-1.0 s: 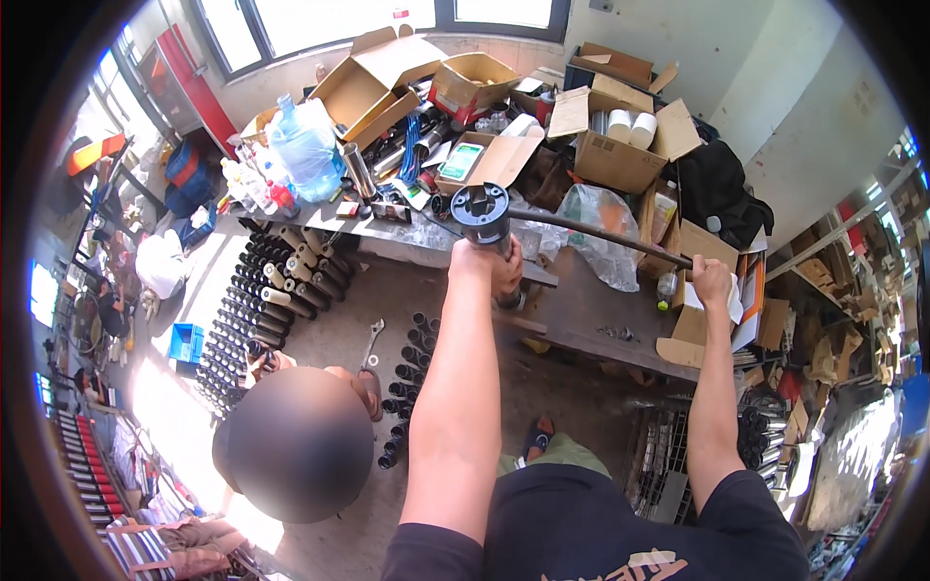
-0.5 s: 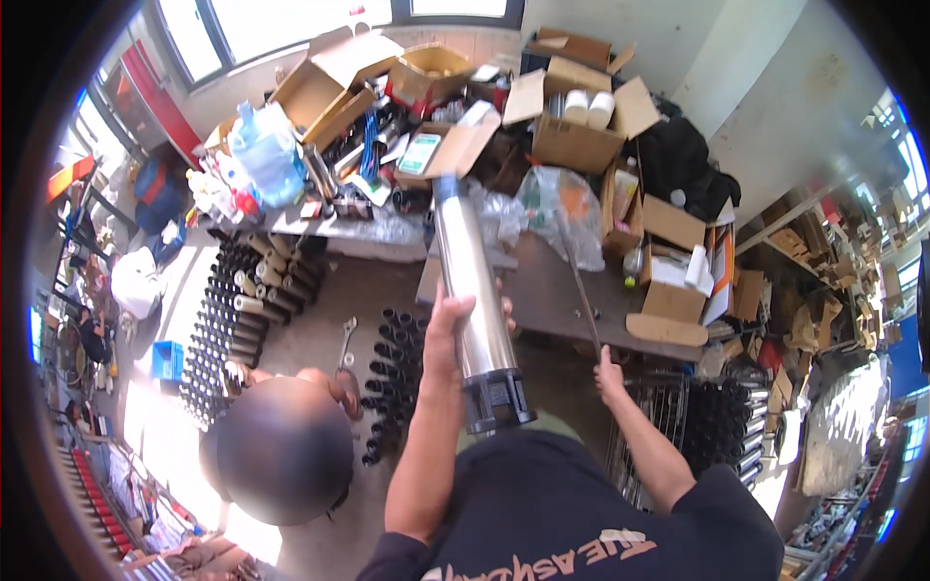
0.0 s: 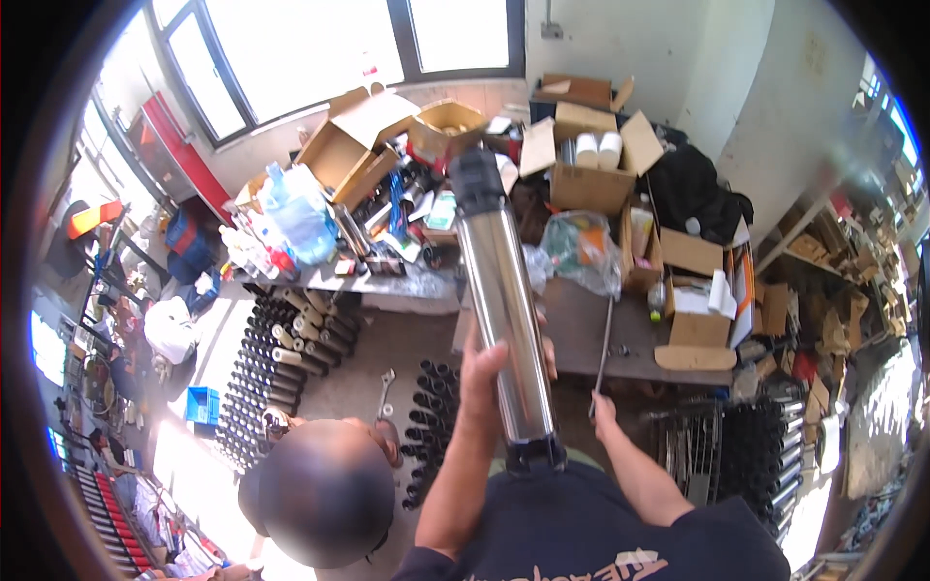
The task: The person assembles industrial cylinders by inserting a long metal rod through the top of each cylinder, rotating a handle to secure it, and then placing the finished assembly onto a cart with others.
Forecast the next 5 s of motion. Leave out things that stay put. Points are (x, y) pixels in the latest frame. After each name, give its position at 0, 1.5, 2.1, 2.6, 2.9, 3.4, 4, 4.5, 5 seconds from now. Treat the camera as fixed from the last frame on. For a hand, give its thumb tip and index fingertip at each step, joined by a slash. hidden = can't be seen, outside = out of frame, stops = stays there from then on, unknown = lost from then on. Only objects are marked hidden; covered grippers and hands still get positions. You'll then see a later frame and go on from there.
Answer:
steel cylinder with black end caps: (504, 312) (537, 322) (642, 393) (724, 514) (693, 537) (708, 524) stops
long metal rod: (604, 346) (610, 352) (610, 352) (610, 352) (610, 352) (610, 352) (620, 367) (628, 380) (726, 552)
steel cylinder with black end caps: hidden hidden hidden hidden hidden hidden (419, 501) (448, 502) (489, 498)
left hand: (499, 345)/(521, 301) (545, 315)/(549, 316) (638, 390)/(641, 385) (699, 436)/(689, 438) (671, 438)/(662, 435) (510, 442)/(505, 443) (448, 490)/(427, 490) (444, 509)/(438, 523) (491, 490)/(485, 495)
right hand: (592, 390)/(593, 402) (592, 475)/(597, 480) (624, 438)/(610, 424) (730, 501)/(723, 496) (703, 530)/(689, 528) (713, 465)/(720, 467) (624, 391)/(625, 392) (646, 428)/(650, 442) outside

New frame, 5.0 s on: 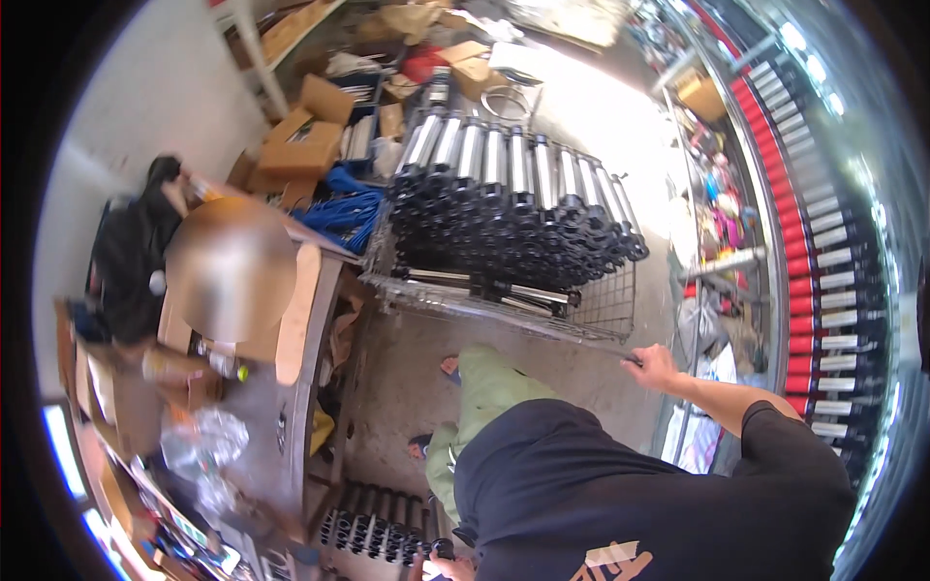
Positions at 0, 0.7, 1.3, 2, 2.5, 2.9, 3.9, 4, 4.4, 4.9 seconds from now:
long metal rod: (570, 340) (596, 286) (587, 298) (568, 271) (571, 274) (560, 278) (555, 308) (555, 311) (561, 305) (516, 310)
steel cylinder with black end caps: (442, 549) (391, 460) (408, 498) (402, 473) (414, 498) (411, 518) (416, 475) (419, 477) (420, 481) (394, 492)
left hand: (434, 546)/(440, 543) (380, 503)/(389, 511) (390, 532)/(408, 542) (387, 510)/(403, 522) (400, 535)/(418, 542) (401, 553)/(416, 559) (406, 512)/(419, 521) (408, 513)/(421, 524) (410, 518)/(415, 527) (382, 541)/(369, 549)
right hand: (623, 364)/(635, 365) (612, 307)/(612, 308) (611, 307)/(612, 309) (580, 284)/(581, 283) (592, 288)/(593, 288) (574, 290)/(574, 291) (567, 325)/(574, 325) (569, 323)/(575, 323) (592, 318)/(593, 319) (554, 314)/(575, 321)

